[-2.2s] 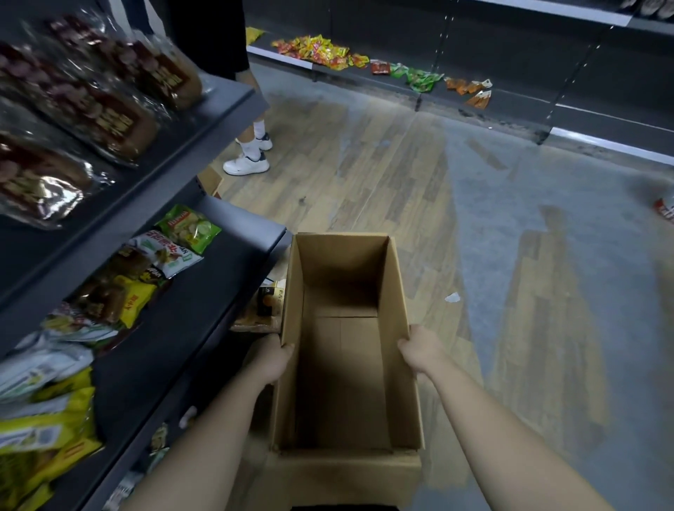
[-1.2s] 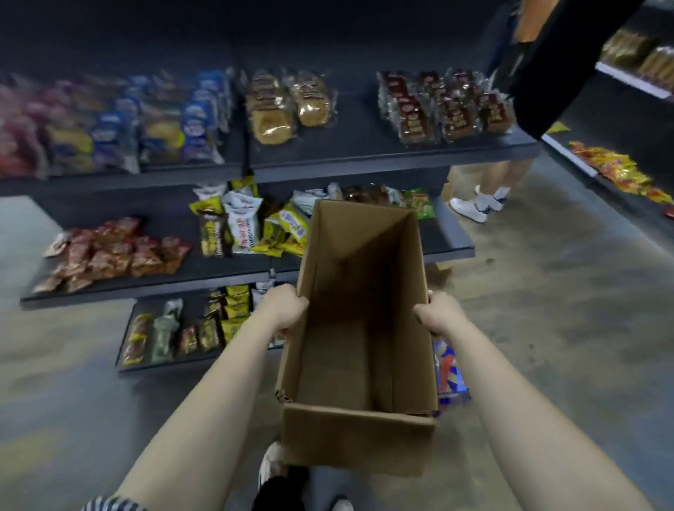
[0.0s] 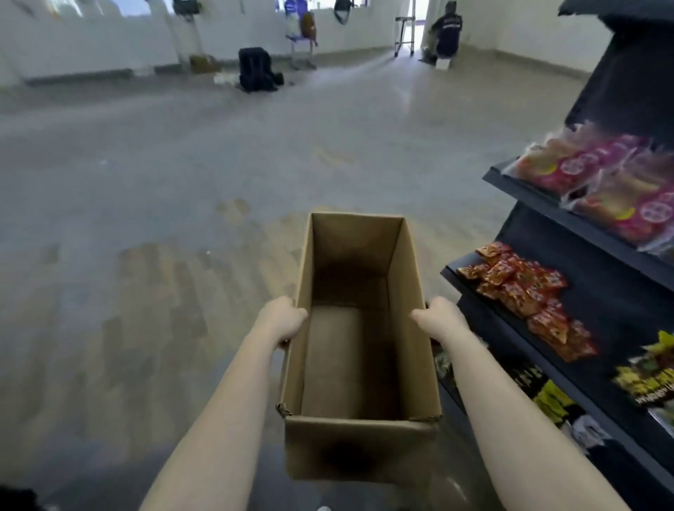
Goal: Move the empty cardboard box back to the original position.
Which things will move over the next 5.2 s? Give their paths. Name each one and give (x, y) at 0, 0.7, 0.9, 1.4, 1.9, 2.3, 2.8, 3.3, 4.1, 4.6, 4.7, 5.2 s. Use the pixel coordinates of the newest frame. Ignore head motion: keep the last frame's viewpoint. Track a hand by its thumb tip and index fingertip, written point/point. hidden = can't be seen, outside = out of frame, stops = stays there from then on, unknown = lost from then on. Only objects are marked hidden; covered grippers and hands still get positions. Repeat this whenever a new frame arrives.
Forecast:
empty brown cardboard box: (359, 329) (242, 236) (216, 217) (139, 208) (45, 184) (11, 164) outside outside outside outside outside outside
left hand: (302, 310)/(296, 317) (187, 238)/(184, 246) (161, 224)/(160, 233) (83, 218)/(83, 229) outside outside outside outside outside outside outside outside
right hand: (414, 313)/(423, 316) (278, 212)/(281, 215) (248, 188)/(250, 192) (163, 179)/(171, 183) (75, 162)/(85, 166) (41, 147)/(45, 141) outside outside outside outside outside outside

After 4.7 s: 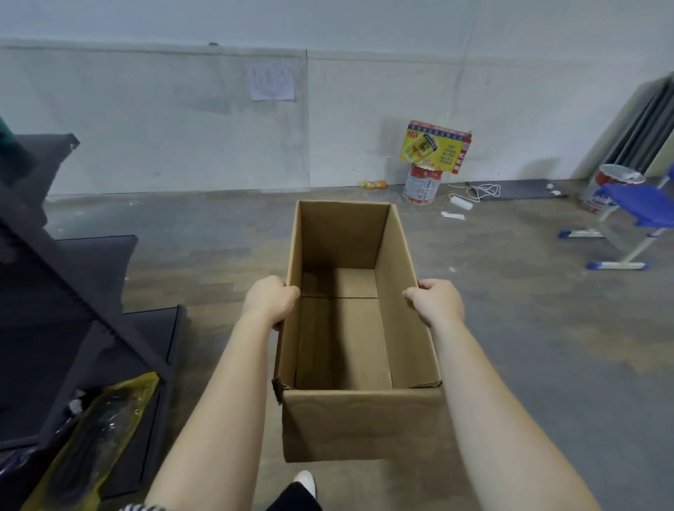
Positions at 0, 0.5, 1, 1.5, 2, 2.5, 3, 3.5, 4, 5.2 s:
empty brown cardboard box: (352, 312) (333, 204) (340, 157) (353, 124) (335, 110) (324, 100) (321, 106) (314, 115) (313, 154) (311, 189)
left hand: (293, 288)/(290, 301) (290, 190)/(289, 199) (306, 145)/(306, 152) (326, 119)/(325, 124) (313, 108)/(312, 109) (303, 96)/(302, 99) (302, 103)/(301, 105) (297, 111)/(298, 114) (299, 150)/(297, 153) (299, 188)/(295, 188)
right hand: (406, 294)/(405, 298) (369, 195)/(370, 199) (367, 148)/(366, 151) (375, 117)/(374, 120) (356, 104)/(354, 108) (343, 97)/(341, 100) (338, 103)/(336, 105) (330, 114)/(328, 116) (326, 150)/(324, 149) (324, 186)/(325, 184)

